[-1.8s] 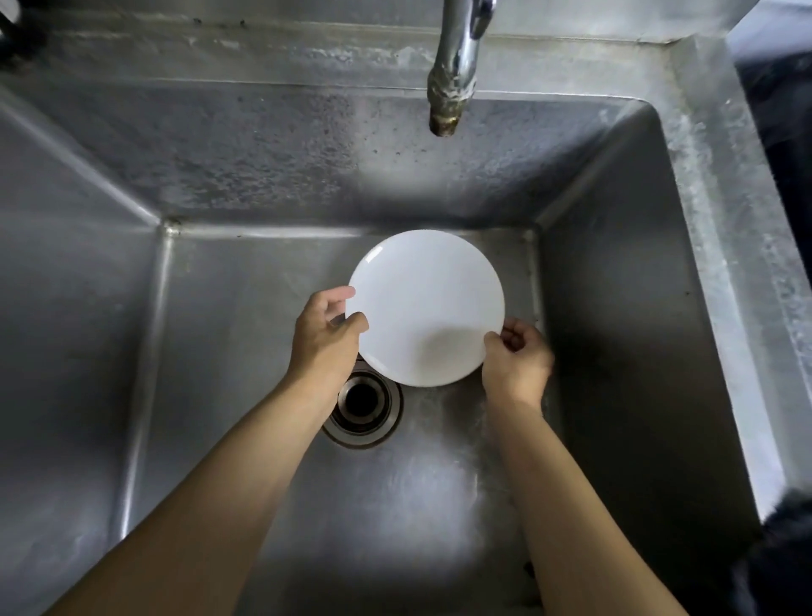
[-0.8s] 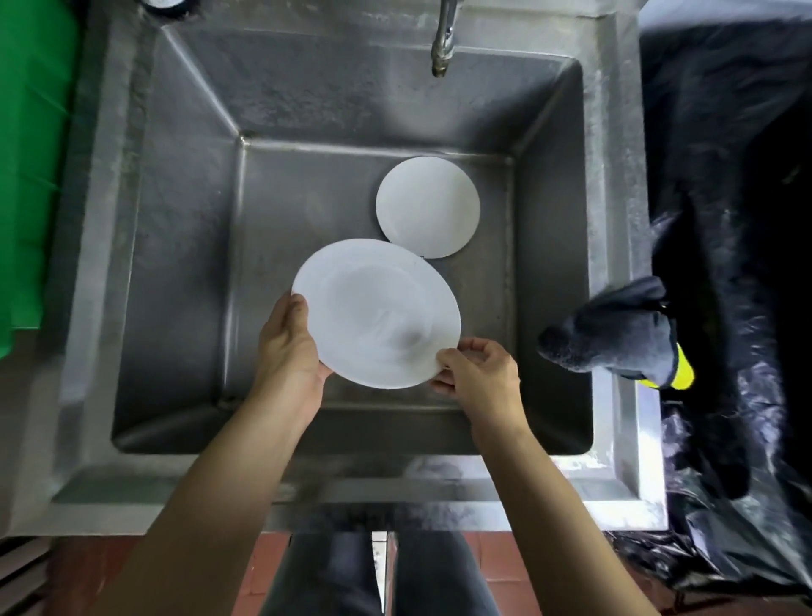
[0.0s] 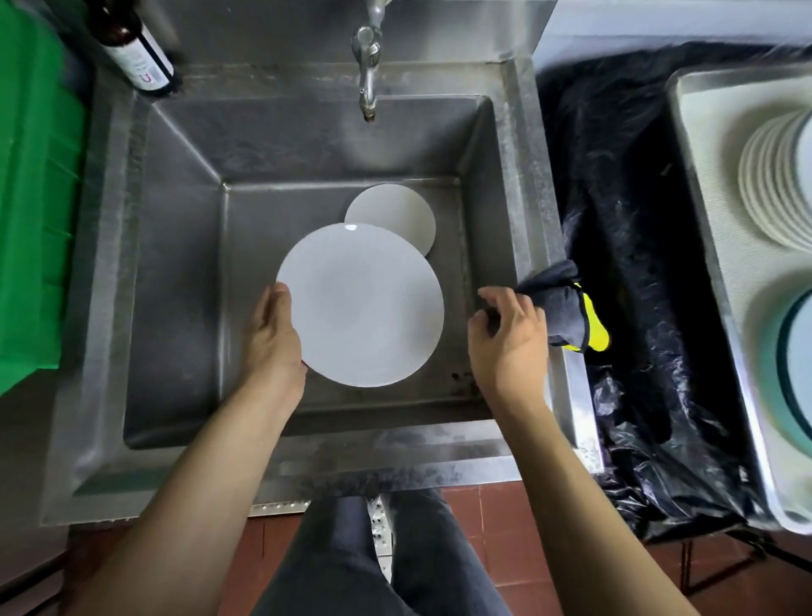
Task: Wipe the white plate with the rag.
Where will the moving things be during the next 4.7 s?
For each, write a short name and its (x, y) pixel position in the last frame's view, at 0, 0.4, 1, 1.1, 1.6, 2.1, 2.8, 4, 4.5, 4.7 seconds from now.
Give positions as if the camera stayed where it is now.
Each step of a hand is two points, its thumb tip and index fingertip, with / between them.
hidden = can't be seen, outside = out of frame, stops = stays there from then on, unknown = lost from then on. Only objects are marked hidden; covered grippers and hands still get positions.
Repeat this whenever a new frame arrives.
white plate: (360, 305) (369, 284) (372, 244) (372, 231) (305, 208) (293, 190) (258, 167) (246, 157) (284, 146) (249, 148)
gray and yellow rag: (558, 309) (539, 306) (569, 188) (524, 122) (396, 143) (365, 142) (343, 90) (345, 135) (285, 201) (311, 258)
left hand: (279, 283)/(280, 274) (265, 251)/(260, 245) (232, 162)/(247, 164) (224, 141)/(238, 141) (166, 70)/(215, 88) (156, 61)/(187, 81) (139, 15)/(205, 47) outside/(158, 34) (116, 12)/(178, 43) (61, 6)/outside
right hand: (485, 317)/(489, 289) (508, 339)/(534, 286) (551, 192)/(607, 138) (514, 127)/(572, 48) (346, 169)/(419, 76) (292, 132)/(368, 75) (315, 76)/(356, 10) (276, 158)/(309, 88) (201, 231)/(215, 148) (269, 301)/(284, 236)

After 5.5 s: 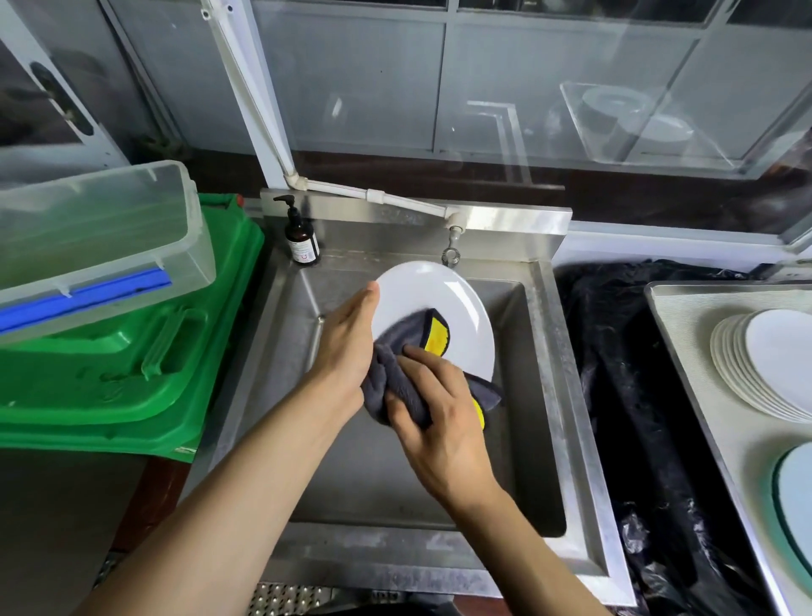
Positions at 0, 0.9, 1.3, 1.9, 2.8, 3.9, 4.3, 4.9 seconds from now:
white plate: (429, 338) (423, 349) (408, 331) (393, 312) (429, 324) (412, 343) (417, 311) (427, 325)
gray and yellow rag: (412, 368) (457, 295) (427, 375) (421, 366) (524, 359) (425, 288) (411, 349) (438, 323)
left hand: (374, 282)/(387, 291) (364, 275)/(383, 280) (347, 265)/(358, 268) (349, 259)/(371, 278) (358, 271)/(385, 281) (412, 282)/(429, 289) (371, 261)/(391, 286) (384, 274)/(404, 289)
right hand: (390, 396)/(391, 361) (449, 306)/(454, 279) (415, 392)/(419, 367) (422, 380)/(426, 360) (548, 314)/(544, 305) (428, 300)/(424, 285) (412, 374)/(410, 352) (427, 331)/(431, 308)

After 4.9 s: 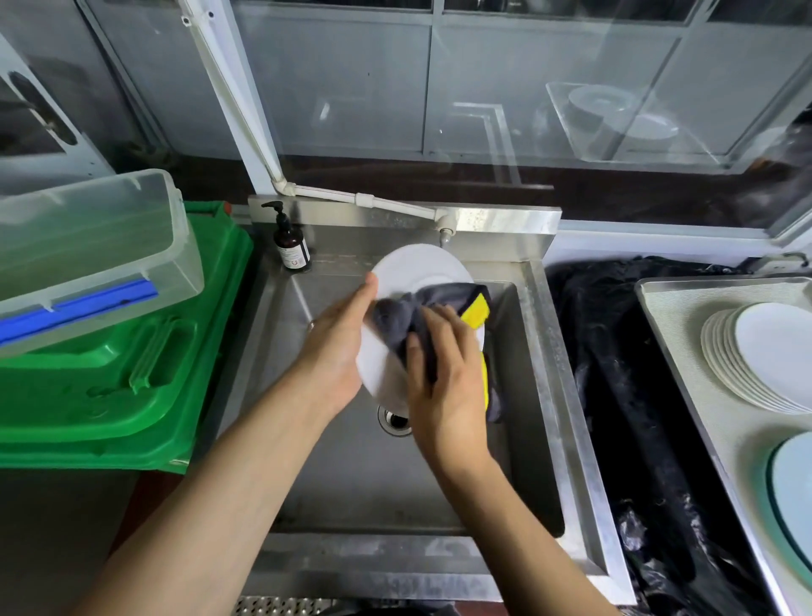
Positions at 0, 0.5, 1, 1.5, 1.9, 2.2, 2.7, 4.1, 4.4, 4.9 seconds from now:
white plate: (417, 330) (413, 339) (415, 331) (411, 346) (413, 350) (402, 327) (404, 312) (444, 401) (458, 406) (493, 373)
gray and yellow rag: (429, 328) (450, 296) (410, 314) (419, 291) (423, 296) (450, 268) (395, 359) (530, 376) (572, 418) (595, 434)
left hand: (373, 280)/(393, 294) (384, 288)/(402, 296) (370, 279)/(392, 298) (374, 288)/(396, 293) (375, 293)/(402, 299) (337, 276)/(366, 277) (337, 271)/(373, 296) (407, 349)/(415, 354) (424, 354)/(423, 360) (477, 358)/(475, 385)
right hand: (418, 336)/(421, 313) (448, 309)/(453, 288) (397, 338)/(396, 321) (415, 300)/(416, 288) (412, 299)/(417, 285) (464, 267)/(457, 259) (372, 378)/(373, 353) (534, 379)/(544, 372) (551, 434)/(553, 412) (537, 358)/(526, 367)

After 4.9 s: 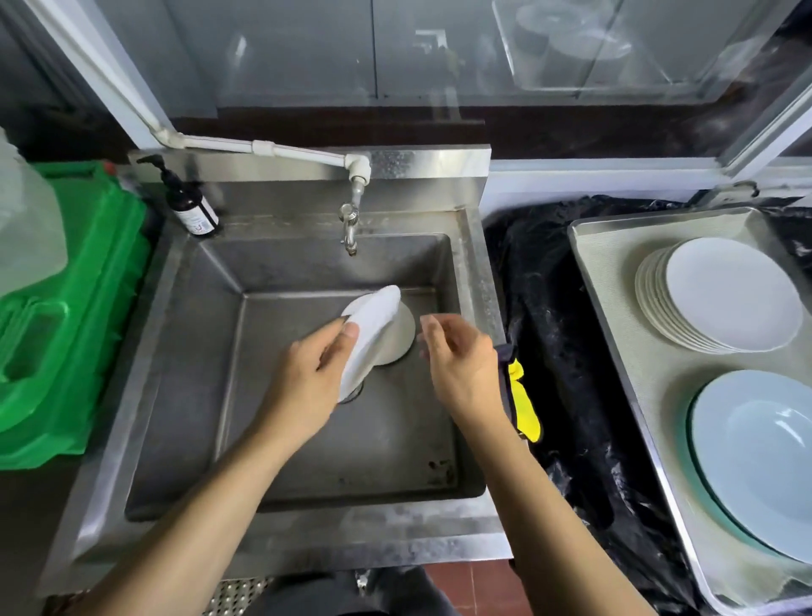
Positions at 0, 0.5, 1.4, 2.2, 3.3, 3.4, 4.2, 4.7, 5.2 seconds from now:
white plate: (365, 340) (348, 357) (504, 343) (702, 307) (723, 291) stops
left hand: (348, 324)/(347, 355) (390, 398)/(400, 369) (453, 315)/(454, 290) (673, 281)/(679, 263) (701, 291)/(706, 274) (694, 294)/(703, 279) (443, 332)/(460, 318) (315, 369)/(330, 358) (321, 371)/(331, 361)
right hand: (430, 318)/(422, 328) (422, 363)/(408, 370) (598, 361)/(594, 355) outside/(801, 330) (787, 312)/(788, 294) (771, 311)/(769, 292) (513, 332)/(504, 310) (384, 382)/(380, 363) (390, 365)/(387, 357)

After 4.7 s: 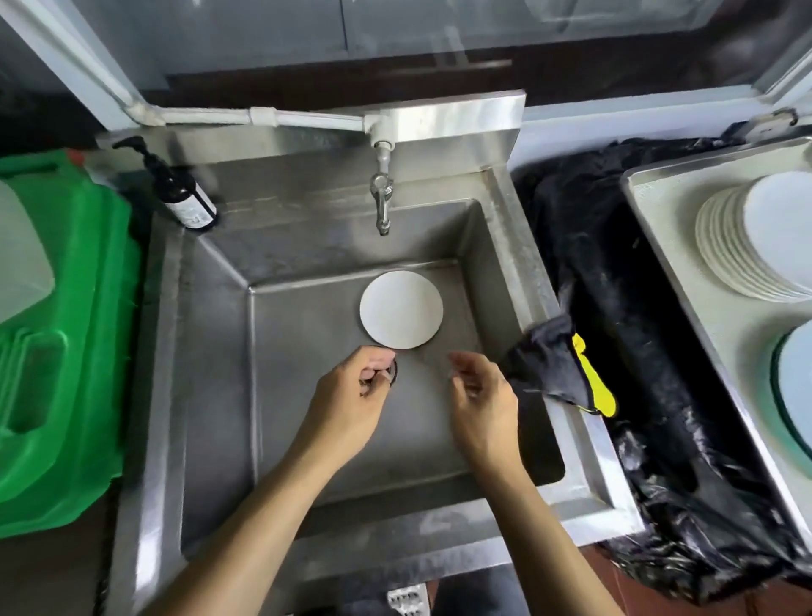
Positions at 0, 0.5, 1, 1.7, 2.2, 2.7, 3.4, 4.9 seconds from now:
white plate: (401, 309) (401, 309) (401, 309) (391, 321) (382, 369) (371, 366) (411, 363) (419, 364)
gray and yellow rag: (561, 366) (561, 366) (561, 366) (561, 366) (561, 366) (561, 366) (548, 354) (438, 289)
left hand: (378, 375)/(393, 360) (363, 368)/(372, 356) (369, 339)/(366, 323) (360, 350)/(359, 331) (353, 405)/(351, 400) (323, 380)/(332, 379) (346, 342)/(355, 344) (343, 297)/(370, 304)
right hand: (457, 379)/(447, 358) (435, 352)/(430, 344) (443, 311)/(442, 301) (436, 326)/(433, 314) (417, 344)/(421, 342) (422, 375)/(428, 360) (528, 376)/(521, 339) (431, 322)/(433, 268)

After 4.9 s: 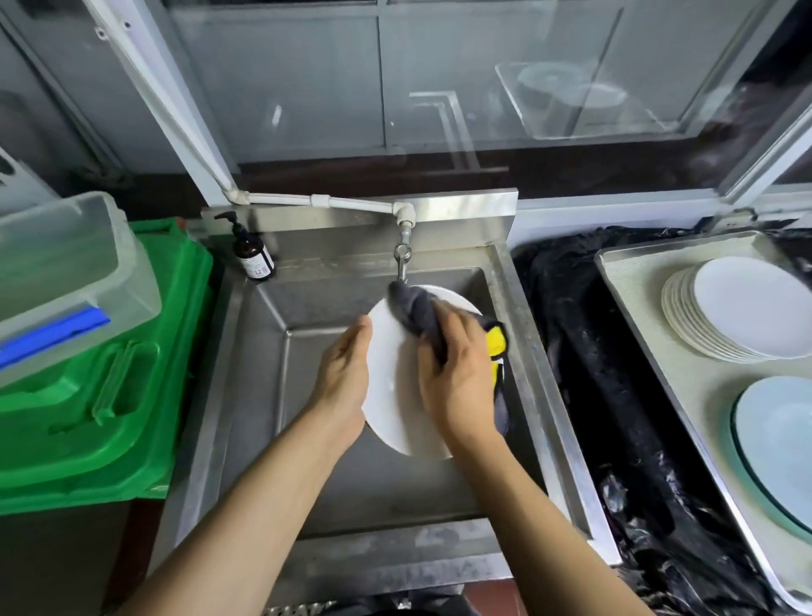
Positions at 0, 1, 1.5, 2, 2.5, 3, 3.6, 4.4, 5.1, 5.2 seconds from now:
white plate: (419, 371) (411, 337) (407, 341) (407, 324) (410, 335) (398, 344) (394, 318) (385, 332) (376, 308) (363, 306)
gray and yellow rag: (438, 324) (396, 324) (426, 295) (411, 378) (458, 284) (416, 288) (393, 355) (422, 281) (373, 349) (414, 334)
left hand: (369, 320)/(387, 326) (352, 294)/(371, 299) (356, 285)/(376, 300) (338, 274)/(357, 286) (357, 273)/(380, 282) (348, 284)/(365, 300) (333, 270)/(357, 284) (312, 271)/(325, 292) (303, 264)/(327, 278) (303, 264)/(334, 279)
right hand: (429, 341)/(432, 304) (381, 340)/(377, 307) (420, 318)/(422, 288) (395, 401)/(396, 363) (453, 302)/(460, 271) (409, 295)/(409, 267) (356, 375)/(357, 338) (427, 302)/(424, 274) (381, 376)/(379, 346) (385, 355)/(397, 339)

